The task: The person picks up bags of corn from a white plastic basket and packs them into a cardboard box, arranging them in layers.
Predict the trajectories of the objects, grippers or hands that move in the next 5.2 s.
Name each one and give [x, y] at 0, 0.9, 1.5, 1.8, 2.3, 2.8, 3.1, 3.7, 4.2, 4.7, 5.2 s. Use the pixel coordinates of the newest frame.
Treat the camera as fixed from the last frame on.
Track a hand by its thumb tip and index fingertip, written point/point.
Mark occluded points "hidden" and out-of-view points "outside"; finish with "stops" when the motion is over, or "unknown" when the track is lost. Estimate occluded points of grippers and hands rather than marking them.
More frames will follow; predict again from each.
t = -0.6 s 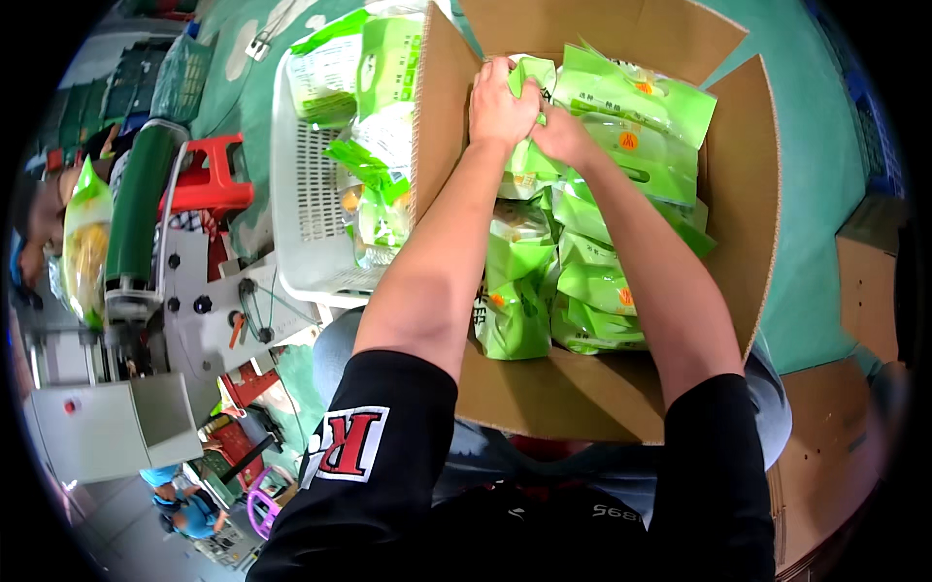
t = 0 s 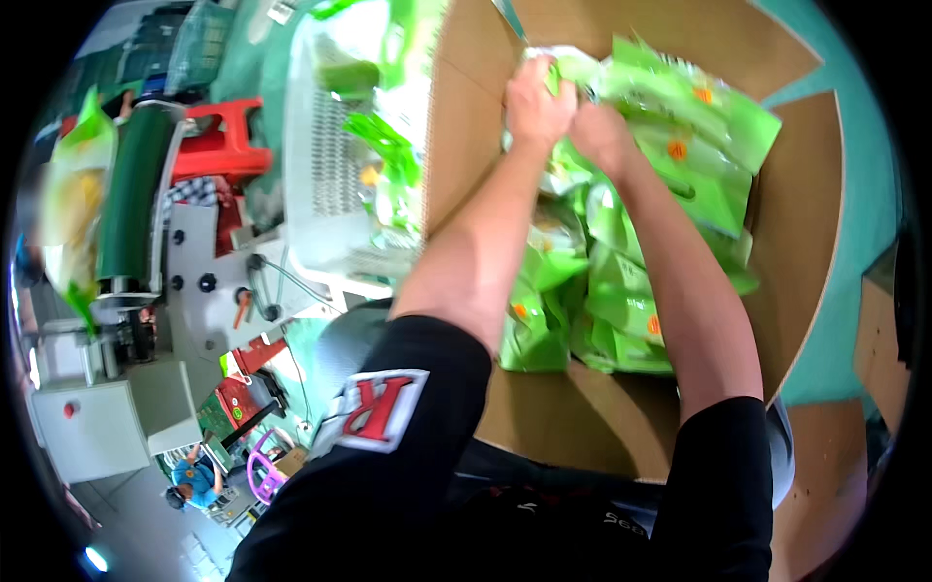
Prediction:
left hand: [565, 82]/[554, 70] [560, 132]/[531, 101] [565, 236]/[531, 180] [563, 245]/[543, 194] [618, 208]/[610, 158] [643, 241]/[650, 197] [654, 312]/[666, 263] [689, 111]/[695, 77] [671, 115]/[670, 93] outside [639, 120]/[632, 73]
right hand: [573, 120]/[574, 120] [527, 116]/[542, 79] [523, 201]/[535, 154] [529, 223]/[539, 181] [633, 166]/[641, 142] [655, 214]/[672, 180] [673, 253]/[693, 225] [700, 113]/[711, 92] [684, 117]/[690, 105] outside [653, 121]/[668, 85]

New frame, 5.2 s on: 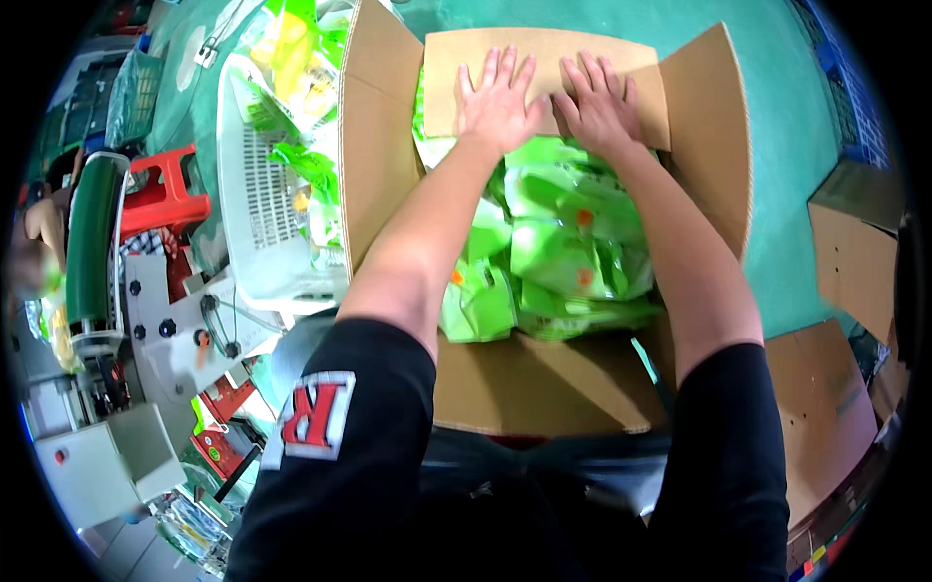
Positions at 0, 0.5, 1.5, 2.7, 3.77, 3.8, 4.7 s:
brown cardboard box: [542, 218] [541, 231] [543, 209] [524, 200] [546, 199] [543, 199] [591, 224]
left hand: [544, 100]/[532, 58] [539, 112]/[526, 73] [523, 171]/[503, 123] [529, 230]/[527, 124] [415, 140]/[419, 129] [459, 141]/[439, 122] [625, 273]/[620, 204]
right hand: [558, 99]/[568, 63] [517, 399]/[561, 347] [578, 216]/[590, 180] [607, 121]/[619, 102] [571, 155]/[601, 125] [575, 155]/[604, 125] [687, 117]/[694, 129]

